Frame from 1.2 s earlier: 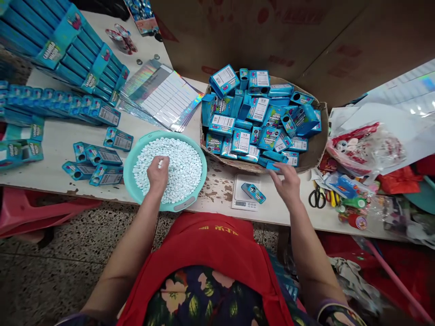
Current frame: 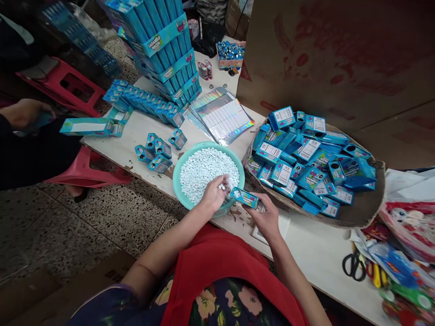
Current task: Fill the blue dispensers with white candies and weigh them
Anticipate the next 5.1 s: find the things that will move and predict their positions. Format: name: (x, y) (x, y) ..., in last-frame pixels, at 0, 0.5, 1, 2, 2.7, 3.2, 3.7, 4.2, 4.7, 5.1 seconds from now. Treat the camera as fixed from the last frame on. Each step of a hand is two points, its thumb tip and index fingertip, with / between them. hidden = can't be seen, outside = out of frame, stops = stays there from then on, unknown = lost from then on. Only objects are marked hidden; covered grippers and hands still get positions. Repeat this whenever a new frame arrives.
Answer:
blue candy dispenser: (245, 198) (242, 192) (189, 138) (177, 140) stops
blue candy dispenser: hidden hidden hidden (266, 202) (250, 210) (240, 202) (259, 217) (224, 184) (222, 182) (222, 181)
left hand: (225, 176)/(228, 177) (235, 194)/(242, 182) (193, 139)/(189, 135) (218, 170)/(216, 171) (204, 159)/(209, 164) (207, 166)/(208, 167) (205, 163)/(207, 165) (212, 159)/(211, 165) (213, 155)/(212, 166) (213, 155)/(214, 165)
right hand: (246, 205)/(250, 196) (241, 198)/(248, 185) (280, 183)/(284, 178) (266, 207)/(266, 199) (247, 219)/(262, 210) (238, 203)/(248, 194) (251, 214)/(262, 207) (218, 187)/(224, 174) (216, 186)/(223, 172) (215, 185)/(224, 169)

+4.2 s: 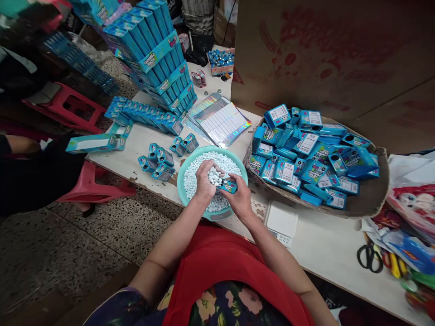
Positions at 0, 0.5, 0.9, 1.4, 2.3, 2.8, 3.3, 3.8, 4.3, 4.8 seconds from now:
blue candy dispenser: (228, 185) (226, 183) (226, 182) (225, 181) (235, 187) (242, 193) (227, 186) (225, 182) (222, 180) (222, 180)
right hand: (222, 188)/(227, 175) (220, 187)/(225, 172) (219, 186)/(226, 170) (217, 184)/(225, 170) (229, 192)/(237, 180) (237, 195)/(246, 183) (223, 190)/(227, 176) (216, 187)/(222, 171) stops

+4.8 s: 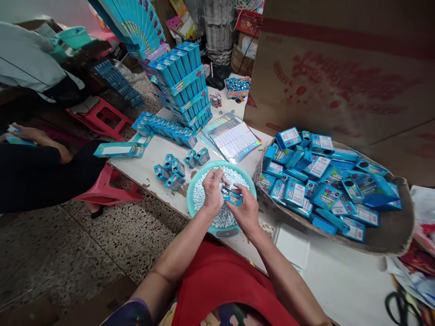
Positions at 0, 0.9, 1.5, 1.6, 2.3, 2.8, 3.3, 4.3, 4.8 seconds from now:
blue candy dispenser: (232, 196) (231, 197) (232, 197) (230, 198) (303, 248) stops
blue candy dispenser: (294, 193) (294, 193) (294, 193) (294, 193) (294, 193) (293, 187) (297, 203) (235, 199) (238, 197)
left hand: (222, 168)/(222, 178) (222, 170)/(221, 177) (221, 170)/(219, 177) (219, 171)/(216, 176) (236, 193)/(232, 183) (230, 194)/(228, 185) (224, 189)/(222, 185) (222, 174)/(222, 179) (228, 173)/(227, 179)
right hand: (228, 199)/(233, 185) (226, 200)/(230, 190) (225, 200)/(230, 189) (229, 203)/(235, 192) (309, 245)/(324, 243) (283, 192)/(303, 188) (301, 208)/(309, 201) (234, 205)/(234, 195) (231, 200)/(237, 188)

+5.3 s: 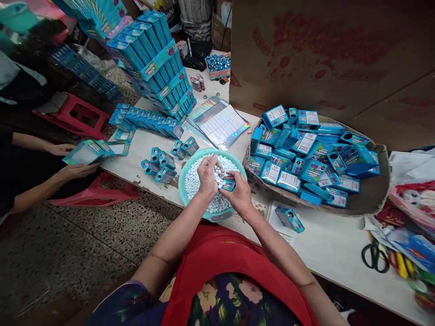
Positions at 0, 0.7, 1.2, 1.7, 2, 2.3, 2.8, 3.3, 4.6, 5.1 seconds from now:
blue candy dispenser: (228, 184) (224, 183) (224, 183) (227, 180) (249, 191) (249, 192) (227, 188) (228, 187) (226, 189) (223, 186)
left hand: (216, 156)/(215, 165) (213, 158)/(214, 165) (213, 163)/(215, 165) (210, 165)/(218, 160) (223, 167)/(223, 165) (226, 178)/(223, 178) (210, 164)/(212, 169) (212, 161)/(212, 164) stops
right hand: (222, 187)/(225, 174) (217, 186)/(223, 173) (217, 186)/(225, 173) (222, 184)/(231, 172) (243, 191)/(253, 182) (243, 193)/(253, 183) (223, 191)/(228, 179) (222, 190)/(226, 178) (220, 191)/(224, 178) (218, 188)/(221, 176)

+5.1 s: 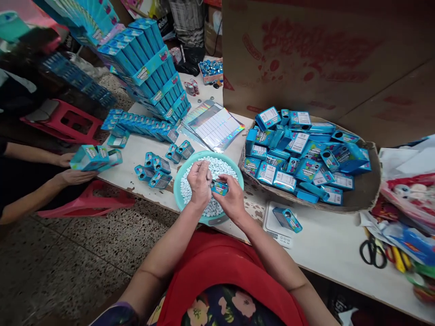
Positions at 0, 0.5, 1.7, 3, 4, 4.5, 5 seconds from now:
blue candy dispenser: (287, 219) (287, 219) (166, 157) (173, 163) stops
blue candy dispenser: (220, 187) (285, 228) (290, 218) (291, 217) (236, 195) (187, 194) (157, 181)
left hand: (207, 160)/(207, 165) (220, 177)/(220, 176) (173, 160)/(164, 155) (204, 169)/(205, 176) (228, 186)/(234, 183) (180, 204)/(182, 200) (161, 188)/(158, 187)
right hand: (214, 190)/(217, 178) (281, 231)/(296, 221) (287, 219)/(301, 214) (288, 216)/(297, 213) (231, 198)/(237, 191) (213, 201)/(218, 182) (253, 141)/(264, 132)

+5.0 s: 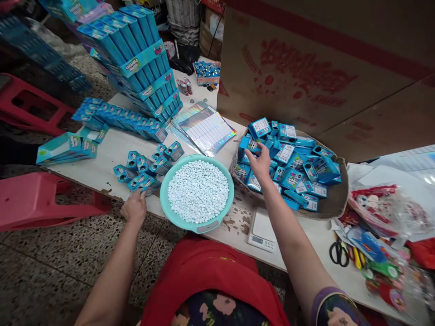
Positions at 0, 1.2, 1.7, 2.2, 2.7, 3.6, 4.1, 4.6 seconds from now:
blue candy dispenser: (245, 149) (269, 166) (273, 206) (243, 220) (228, 209) (215, 197) (214, 194) (214, 192)
left hand: (146, 192)/(143, 191) (207, 181)/(205, 181) (192, 177)/(195, 177) (194, 177)/(197, 176) (195, 176)/(197, 179) (204, 171)/(202, 178) stops
right hand: (247, 150)/(257, 143) (264, 170)/(269, 164) (294, 200)/(274, 186) (254, 202)/(234, 200) (225, 209)/(229, 197) (208, 199)/(212, 192) (209, 195)/(213, 188) (210, 195)/(213, 188)

